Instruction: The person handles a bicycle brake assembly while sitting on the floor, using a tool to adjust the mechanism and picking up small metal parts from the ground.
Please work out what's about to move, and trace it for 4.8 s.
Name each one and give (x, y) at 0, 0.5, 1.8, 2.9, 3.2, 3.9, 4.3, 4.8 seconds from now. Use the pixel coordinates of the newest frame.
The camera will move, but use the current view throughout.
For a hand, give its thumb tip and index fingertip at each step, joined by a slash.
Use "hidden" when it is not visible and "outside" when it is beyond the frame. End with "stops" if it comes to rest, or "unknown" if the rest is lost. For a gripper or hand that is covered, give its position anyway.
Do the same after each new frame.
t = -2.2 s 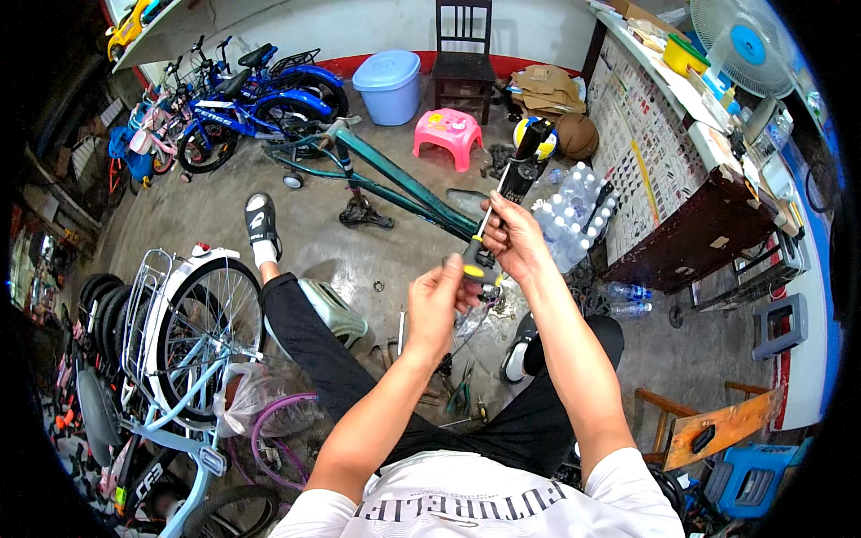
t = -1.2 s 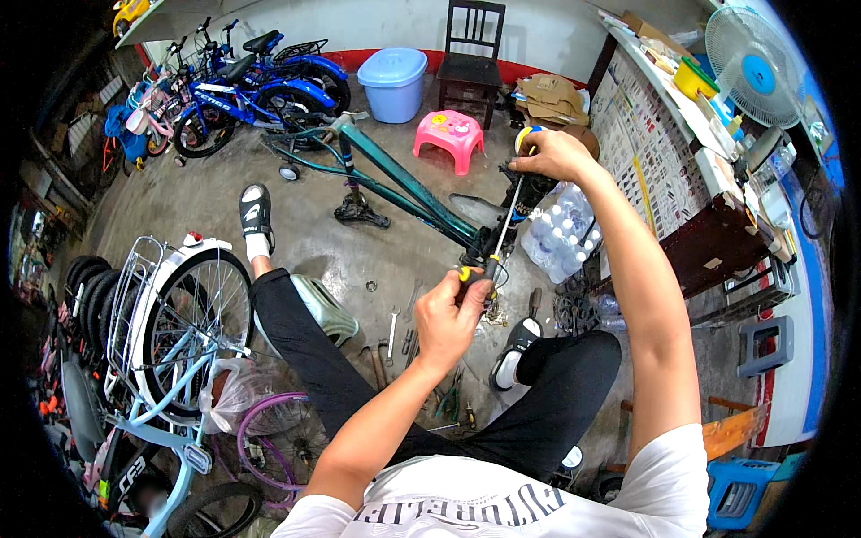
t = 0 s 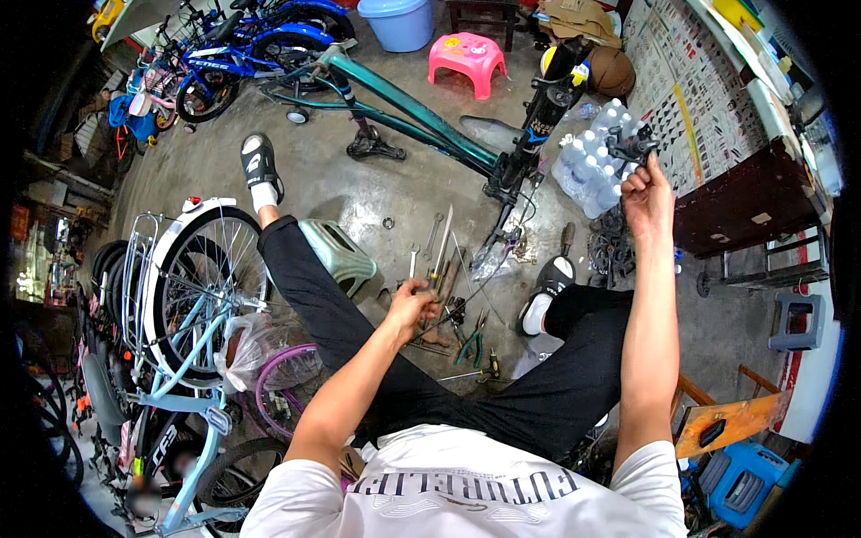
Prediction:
yellow and black screwdriver: (437, 262) hidden (427, 294) stops
black disc brake caliper: (631, 145) (642, 134) (578, 198) (484, 230) (489, 233) (492, 237) (495, 249) (495, 259)
left hand: (435, 292)/(429, 286) (477, 200)/(463, 200) (527, 219)/(543, 215) (447, 246)/(459, 223) (455, 246)/(464, 224) (465, 244)/(467, 228) (470, 247)/(464, 234) (476, 254)/(462, 248)
right hand: (654, 156)/(649, 167) (660, 146)/(656, 155) (608, 188)/(586, 173) (505, 236)/(509, 215) (503, 237)/(508, 220) (512, 233)/(514, 217) (510, 241)/(510, 231) (506, 250)/(511, 240)

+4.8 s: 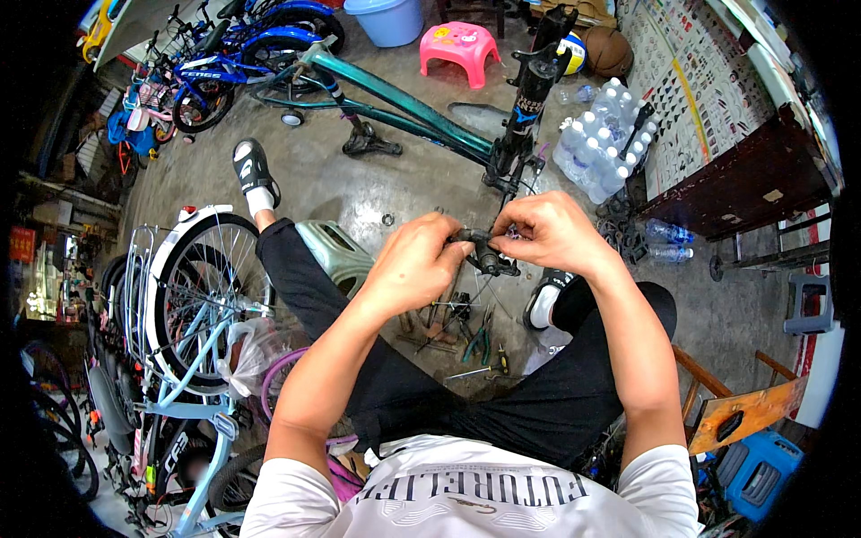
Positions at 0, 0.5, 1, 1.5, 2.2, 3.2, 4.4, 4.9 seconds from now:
black disc brake caliper: (487, 252) (483, 247) (482, 248) (482, 255) (481, 255) (475, 269) (477, 253) (478, 257)
right hand: (499, 241)/(503, 230) (493, 239)/(498, 231) (493, 240)/(495, 237) (491, 244)/(493, 243) (486, 243)/(491, 246) (488, 260)/(489, 256) (490, 243)/(491, 235) (489, 243)/(491, 231)

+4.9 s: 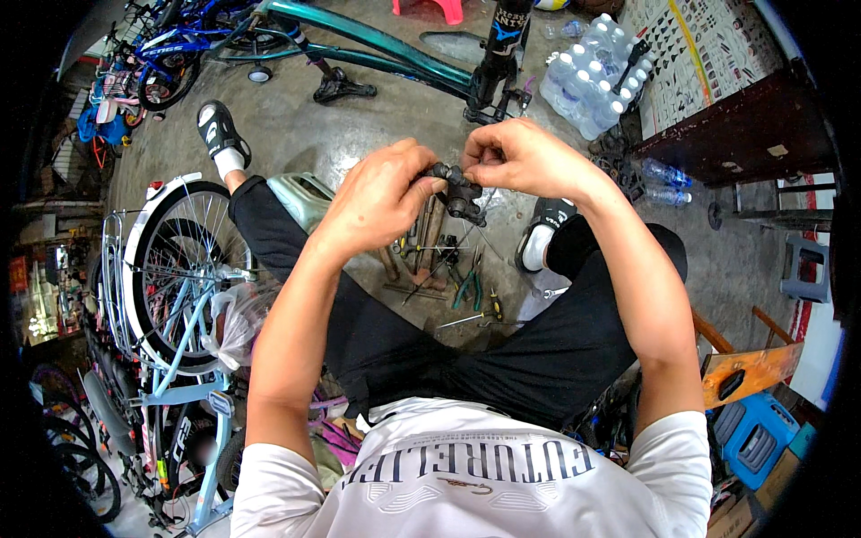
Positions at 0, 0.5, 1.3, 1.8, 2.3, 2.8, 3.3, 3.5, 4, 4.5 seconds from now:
black disc brake caliper: (459, 192) (434, 171) (437, 165) (430, 159) (428, 156) (429, 158) (439, 167) (432, 174) (487, 134) (473, 142)
left hand: (434, 183)/(427, 169) (411, 202)/(414, 174) (409, 223)/(432, 184) (407, 219)/(427, 184) (407, 217)/(427, 185) (409, 214)/(430, 186) (411, 225)/(436, 192) (437, 222)/(458, 192) (416, 230)/(417, 216) (422, 228)/(432, 223)
right hand: (471, 176)/(473, 163) (472, 131)/(483, 156) (451, 160)/(457, 184) (452, 159)/(457, 181) (450, 158)/(456, 179) (451, 156)/(453, 181) (459, 151)/(448, 153) (447, 166)/(435, 150) (518, 120)/(476, 111) (501, 148)/(463, 109)

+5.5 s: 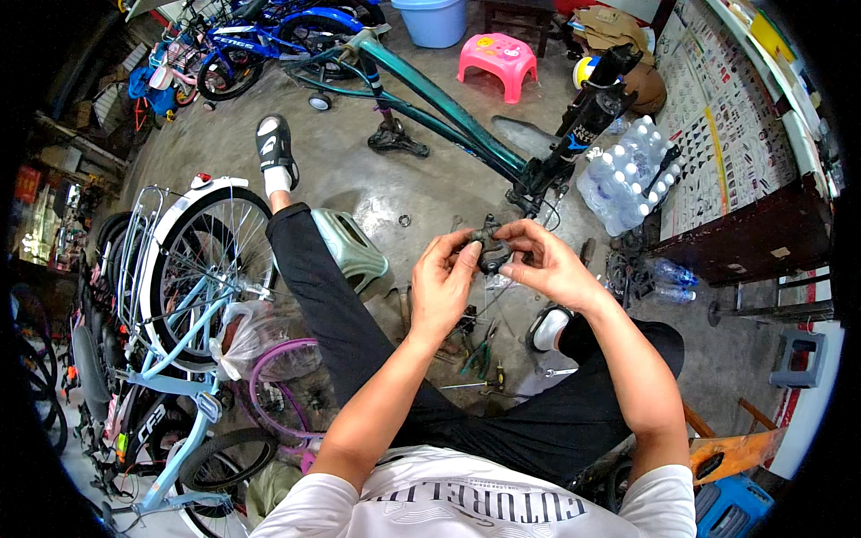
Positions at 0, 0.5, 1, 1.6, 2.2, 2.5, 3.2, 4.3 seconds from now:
black disc brake caliper: (488, 249) (488, 259) (493, 255) (491, 255) (520, 242) (500, 239) (501, 231) (511, 230)
left hand: (477, 247)/(474, 238) (469, 239)/(475, 249) (475, 232)/(463, 232) (470, 224)/(468, 238) (494, 253)/(488, 230) (482, 246)/(483, 254) (487, 248)/(493, 259) (445, 231)/(451, 224)
right hand: (502, 271)/(498, 236) (494, 267)/(495, 243) (495, 272)/(499, 244) (498, 269)/(499, 239) (536, 217)/(518, 225) (532, 210)/(507, 238) (509, 231)/(504, 237) (523, 225)/(509, 224)

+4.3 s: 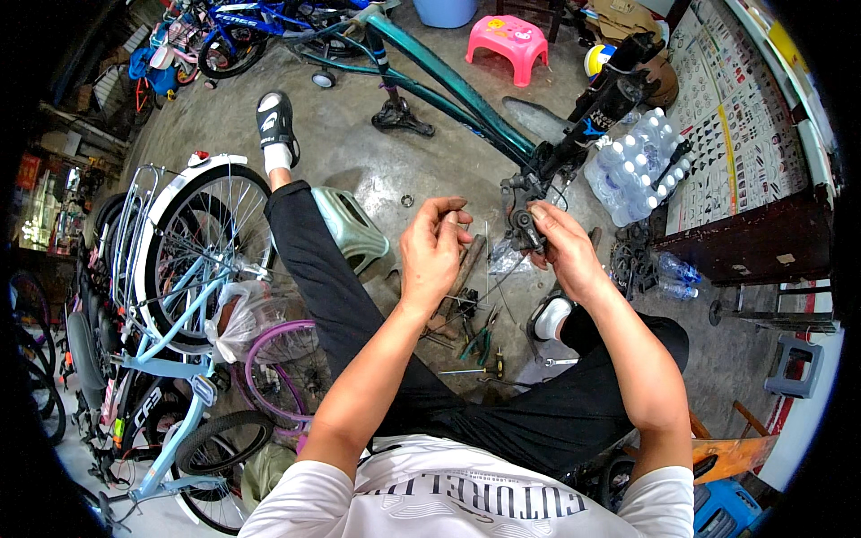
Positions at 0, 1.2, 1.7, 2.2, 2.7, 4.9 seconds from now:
black disc brake caliper: (522, 215) (509, 219) (507, 230) (507, 235) (510, 230) (538, 187)
small dark bolt: (460, 223) (485, 221) (484, 223) (484, 225) hidden hidden
left hand: (453, 212)/(459, 205) (477, 211)/(479, 213) (478, 213)/(482, 232) (482, 230)/(474, 227) (481, 216)/(471, 218) (536, 234)/(527, 221)
right hand: (535, 211)/(520, 209) (516, 225)/(527, 212) (516, 229)/(532, 227) (515, 231)/(532, 230) (520, 218)/(522, 237) (556, 188)/(521, 198)

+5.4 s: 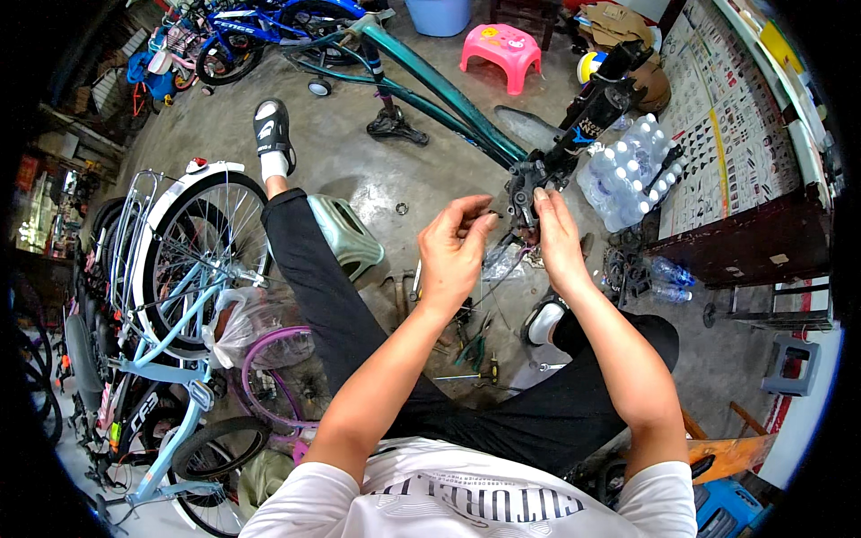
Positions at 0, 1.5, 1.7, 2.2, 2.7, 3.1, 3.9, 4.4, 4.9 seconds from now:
black disc brake caliper: (526, 192) (515, 203) (512, 204) (508, 203) (507, 201) (511, 201) (521, 196) stops
left hand: (489, 216)/(488, 205) (499, 225)/(499, 213) (500, 224)/(494, 211) (497, 228)/(491, 210) (496, 227)/(482, 210) (499, 222)/(491, 212) (504, 210)/(499, 202) (508, 206)/(499, 200) (513, 205)/(504, 202)
right hand: (542, 192)/(528, 202) (529, 196)/(519, 219) (527, 198)/(518, 220) (524, 199)/(514, 216) (522, 198)/(510, 211) (526, 197)/(517, 219) (533, 190)/(524, 210) stops

